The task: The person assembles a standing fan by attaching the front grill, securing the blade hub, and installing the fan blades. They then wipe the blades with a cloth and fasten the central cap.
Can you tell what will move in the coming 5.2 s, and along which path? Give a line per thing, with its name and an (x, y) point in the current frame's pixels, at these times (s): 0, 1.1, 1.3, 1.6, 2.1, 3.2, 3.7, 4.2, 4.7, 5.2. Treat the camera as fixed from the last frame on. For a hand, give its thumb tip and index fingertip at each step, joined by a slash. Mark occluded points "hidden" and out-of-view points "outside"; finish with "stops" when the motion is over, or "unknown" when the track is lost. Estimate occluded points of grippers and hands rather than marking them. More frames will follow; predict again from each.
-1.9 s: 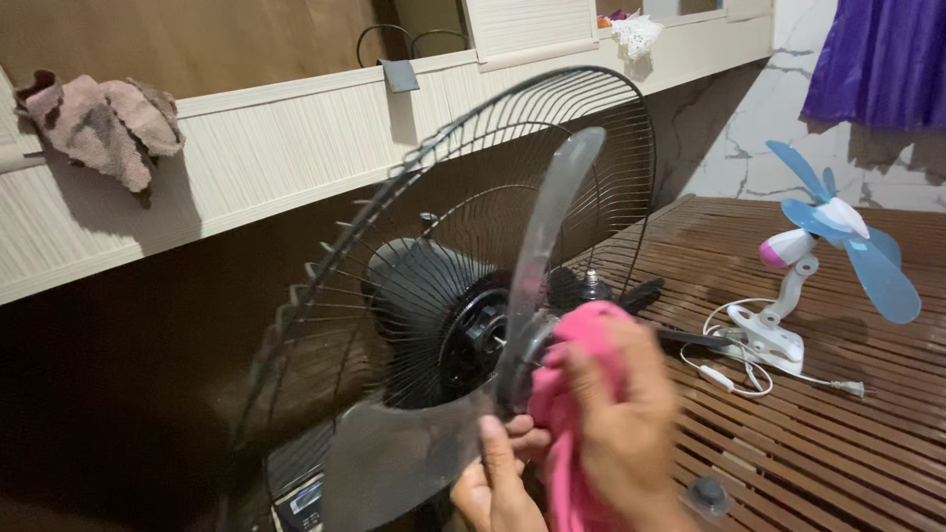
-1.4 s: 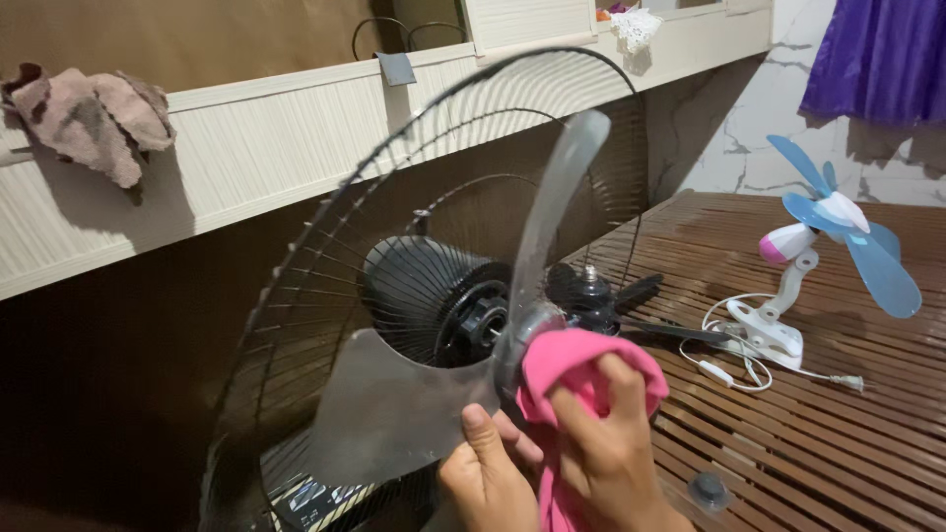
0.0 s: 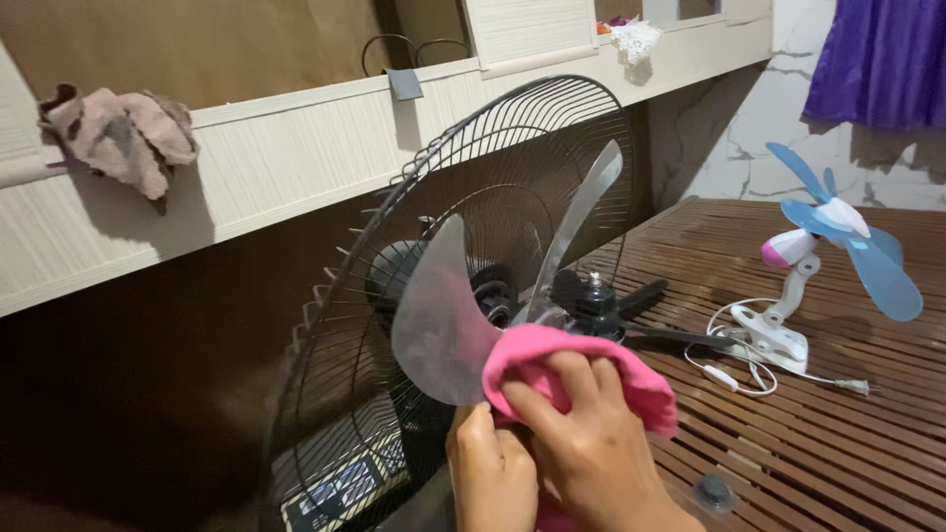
pink cloth: (573, 377) (515, 353) (508, 306) (511, 368) (499, 349) (569, 480) (578, 479) outside (572, 488) (572, 525)
translucent gray fan blades: (510, 328) (501, 297) (519, 264) (501, 309) (487, 289) (528, 347) (533, 360) (527, 368) (525, 356) (542, 352)
black standing fan with wire grill: (461, 296) (439, 282) (436, 282) (438, 280) (424, 279) (444, 330) (458, 318) (473, 317) (460, 311) (464, 319)
left hand: (498, 427)/(509, 394) (520, 398)/(525, 372) (513, 377)/(530, 365) (494, 372)/(529, 365) (520, 397)/(510, 366) (498, 364)/(525, 428) (485, 363)/(510, 428) (453, 384)/(491, 431) (458, 430)/(448, 429) (514, 427)/(527, 424)
right hand: (536, 425)/(509, 379) (492, 416)/(461, 373) (485, 369)/(457, 326) (505, 422)/(468, 398) (496, 396)/(460, 376) (543, 465)/(533, 421) (518, 503)/(510, 484) (491, 531)/(477, 500) (548, 457)/(513, 418) (539, 515)/(531, 465)

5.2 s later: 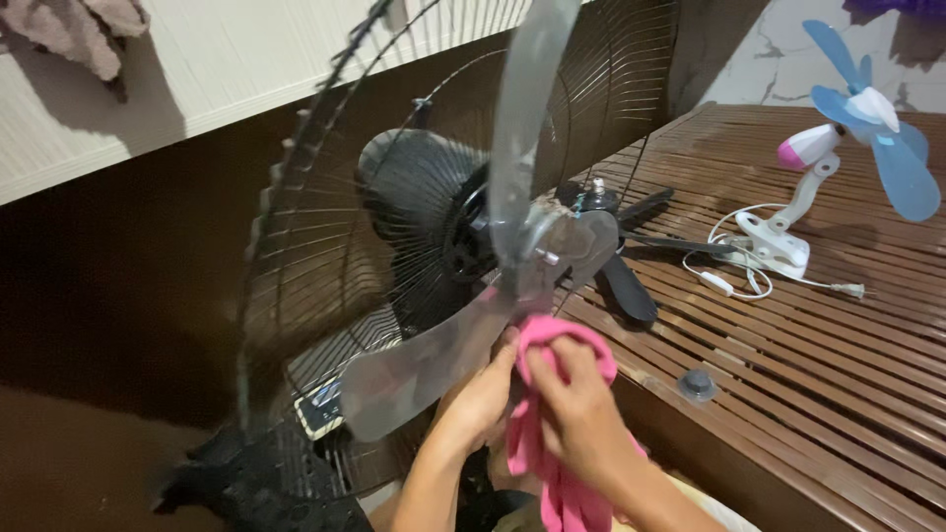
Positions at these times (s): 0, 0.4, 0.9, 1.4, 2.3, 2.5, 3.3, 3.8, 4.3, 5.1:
pink cloth: (559, 414) (581, 399) (575, 401) (709, 322) (841, 442) (820, 459) (828, 384) stops
gray round fan cap: (696, 384) (696, 384) (696, 384) (696, 384) (696, 384) (709, 403) (650, 338) (582, 264) hidden hidden
translucent gray fan blades: (540, 254) (525, 250) (513, 249) (529, 257) (523, 273) (523, 273) (523, 273) (523, 273) (488, 230) (490, 236)
black standing fan with wire grill: (458, 219) (447, 219) (437, 223) (438, 218) (450, 209) stops
left hand: (510, 331)/(524, 332) (503, 327)/(511, 321) (493, 325)/(501, 317) (516, 328)/(486, 310) (728, 343)/(726, 326) (712, 370)/(710, 356) (660, 306)/(649, 291) (529, 292)/(524, 260) (532, 265)/(530, 233) (520, 274)/(524, 245)
right hand: (531, 410)/(524, 364) (559, 391)/(544, 357) (553, 414)/(538, 384) (715, 284)/(692, 224) (848, 365)/(825, 310) (826, 375)/(815, 347) (692, 332)/(674, 281) (574, 300)/(589, 244) (554, 296)/(567, 251) (535, 280)/(553, 252)

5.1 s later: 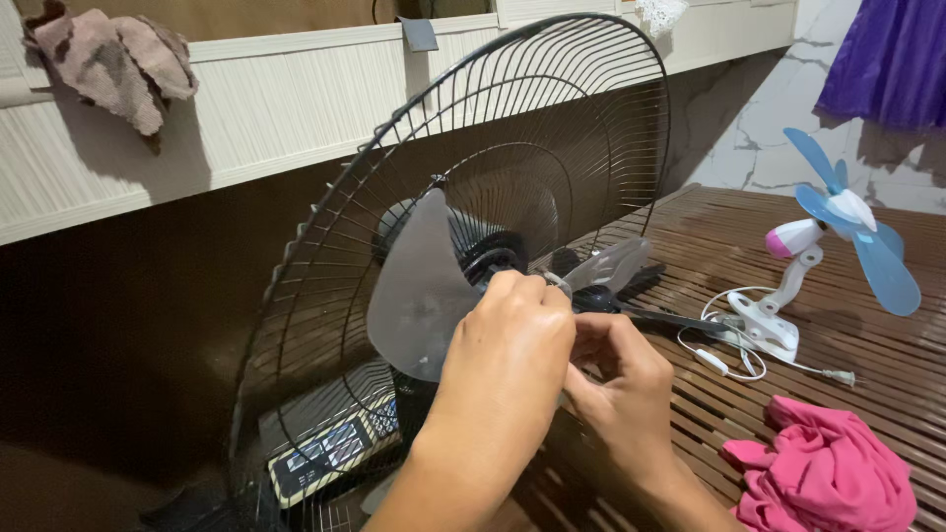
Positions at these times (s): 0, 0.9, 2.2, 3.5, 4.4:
translucent gray fan blades: (510, 307) (535, 313) (546, 313) (557, 313) (557, 311)
left hand: (543, 350)/(549, 322) (546, 350)/(544, 312) (542, 309)/(534, 315) (541, 318)/(538, 315) (542, 321)/(537, 314)
right hand: (552, 352)/(570, 326) (549, 361)/(576, 323) (558, 358)/(576, 334) (575, 376)/(590, 334) (563, 364)/(596, 314)

